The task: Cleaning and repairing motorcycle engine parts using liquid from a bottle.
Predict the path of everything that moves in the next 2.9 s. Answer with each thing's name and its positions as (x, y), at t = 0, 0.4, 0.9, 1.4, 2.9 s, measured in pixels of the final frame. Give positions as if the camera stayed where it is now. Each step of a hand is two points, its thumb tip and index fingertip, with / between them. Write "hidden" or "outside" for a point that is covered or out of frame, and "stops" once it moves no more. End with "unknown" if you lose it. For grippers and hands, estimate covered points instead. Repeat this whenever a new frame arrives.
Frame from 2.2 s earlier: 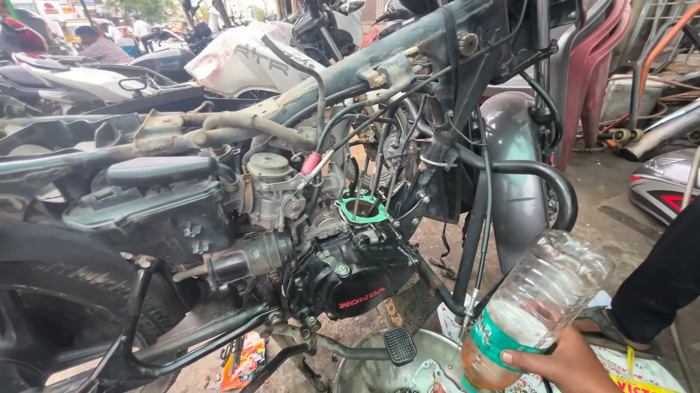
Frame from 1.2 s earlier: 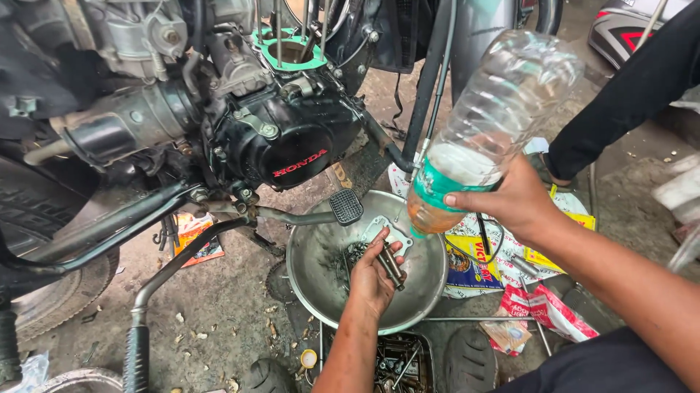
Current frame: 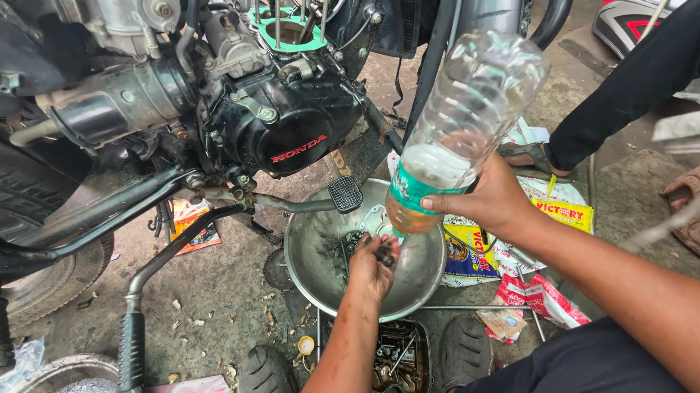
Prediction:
clear plastic bottle with green label: (462, 136) (445, 144) (478, 127) (487, 122) (491, 101)
bunch of steel bolts and pins: (385, 252) (378, 237) (367, 237) (367, 242) (367, 234)
left hand: (373, 235)/(374, 233) (379, 227)/(376, 217) (351, 227)/(356, 221) (352, 224)/(360, 218) (376, 233)/(379, 227)
right hand: (425, 207)/(438, 147) (417, 210)/(429, 142) (438, 205)/(454, 131) (441, 204)/(460, 125) (433, 182)/(461, 110)

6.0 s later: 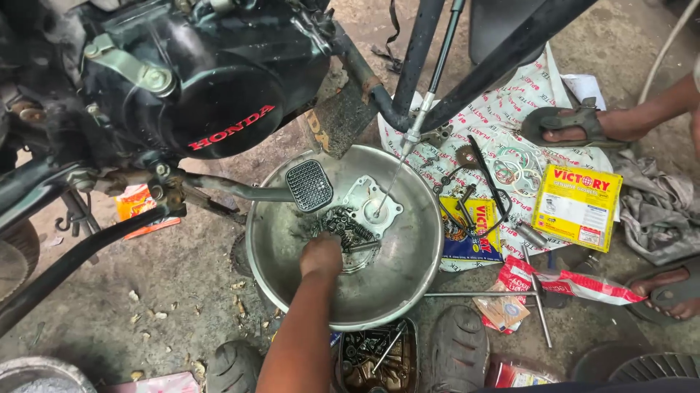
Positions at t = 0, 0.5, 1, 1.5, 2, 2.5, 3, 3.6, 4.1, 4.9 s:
clear plastic bottle with green label: hidden hidden hidden (693, 50) (581, 36) (561, 74) (564, 70) (522, 83) (525, 82) (509, 77)
bunch of steel shafts: hidden (350, 237) (350, 236) (349, 235) (356, 217) (372, 236) (368, 235) (341, 236) (336, 244) (340, 254)
left hand: (330, 253)/(331, 246) (340, 246)/(335, 230) (349, 251)/(350, 251) (346, 226)/(350, 223) (364, 218)/(365, 198) (380, 231)/(388, 224) (376, 226)/(387, 231) (334, 229)/(335, 213) (331, 223)/(342, 222) (343, 237)/(346, 227)

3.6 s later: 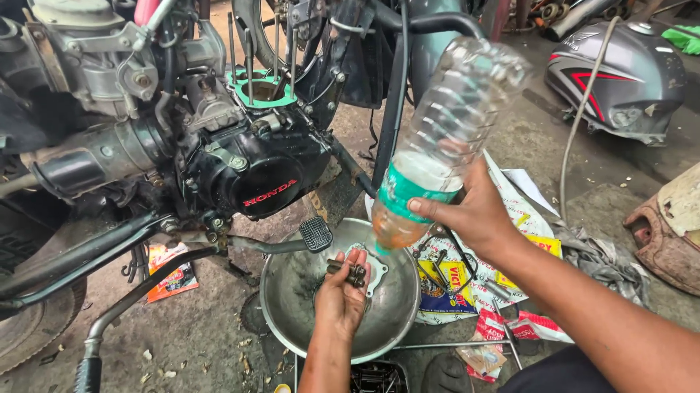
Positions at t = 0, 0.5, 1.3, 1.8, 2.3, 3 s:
clear plastic bottle with green label: (446, 147) (448, 147) (440, 145) (445, 139) (454, 136) (507, 147)
bunch of steel shafts: (348, 272) (343, 281) (346, 290) (357, 291) (357, 293) (365, 294)
left hand: (342, 265)/(342, 254) (339, 264)/(347, 263) (349, 275)/(351, 268) (341, 261)/(376, 273) (349, 264)/(366, 267) (347, 264)/(377, 268)
right hand: (415, 204)/(437, 144) (416, 205)/(438, 144) (410, 204)/(432, 143) (412, 198)/(436, 138) (418, 195)/(445, 135) (499, 157)/(495, 141)

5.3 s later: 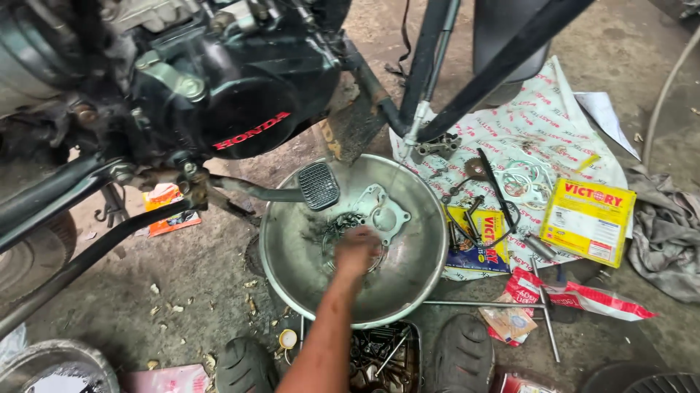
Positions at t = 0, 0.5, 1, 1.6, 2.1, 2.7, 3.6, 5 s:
dark coil valve spring: hidden hidden (342, 231) (365, 218) (355, 206) (375, 204) (372, 208) (375, 213)
left hand: (381, 240)/(375, 232) (342, 256)/(338, 239) (335, 231)/(339, 219) (351, 211)/(362, 202) (332, 201)/(348, 196) (393, 222)/(374, 184) (345, 208)/(376, 200) (397, 230)/(368, 188)

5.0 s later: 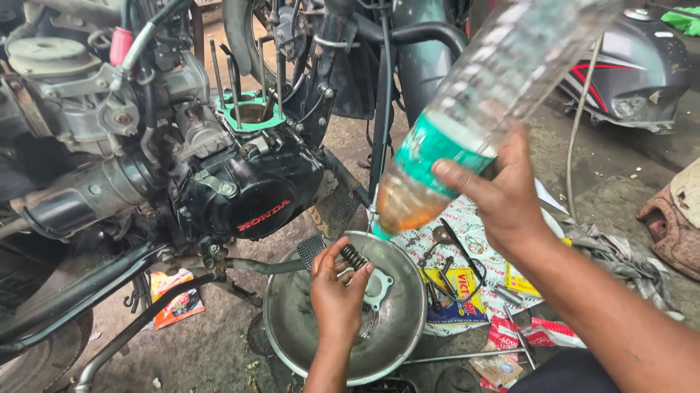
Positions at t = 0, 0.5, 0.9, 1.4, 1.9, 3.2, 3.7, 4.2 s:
clear plastic bottle with green label: (487, 115) (488, 110) (488, 111) (473, 117) (575, 131) hidden hidden (551, 158)
dark coil valve spring: (354, 258) (363, 260) (361, 258) (360, 257) (325, 327) hidden (416, 295) (416, 295)
dark coil valve spring: hidden hidden hidden hidden hidden (350, 310) (341, 305) (353, 293)
left hand: (371, 266)/(347, 240) (379, 275)/(359, 243) (378, 270)/(357, 241) (343, 253)/(353, 244) (335, 325)/(328, 322) (446, 307)/(445, 303) (356, 303)/(338, 291) (355, 300)/(349, 286)
right hand: (441, 168)/(476, 105) (438, 167)/(478, 102) (442, 162)/(480, 101) (442, 162)/(466, 114) (611, 119)/(557, 115) unknown

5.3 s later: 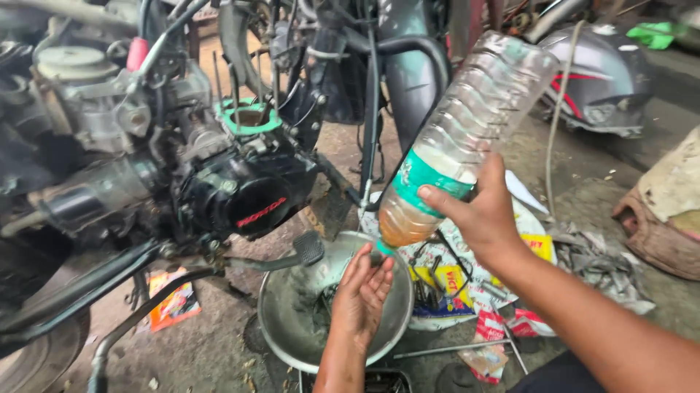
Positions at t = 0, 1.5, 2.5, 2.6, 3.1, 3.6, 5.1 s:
clear plastic bottle with green label: (465, 144) (461, 149) (461, 145) (462, 146) (454, 147) (449, 151) (556, 169)
dark coil valve spring: (375, 258) (368, 277) (364, 275) (365, 276) (374, 274) (372, 271) (382, 313)
left hand: (364, 263)/(368, 247) (378, 292)/(364, 262) (351, 278)/(364, 270) (351, 281)/(365, 269) (378, 285)/(366, 263) (380, 281)/(368, 264) (391, 322)/(383, 297)
right hand: (427, 190)/(460, 148) (426, 191)/(455, 149) (430, 179)/(451, 152) (433, 177)/(454, 151) (426, 185)/(445, 155) (421, 193)/(444, 148) (593, 155)/(540, 151)

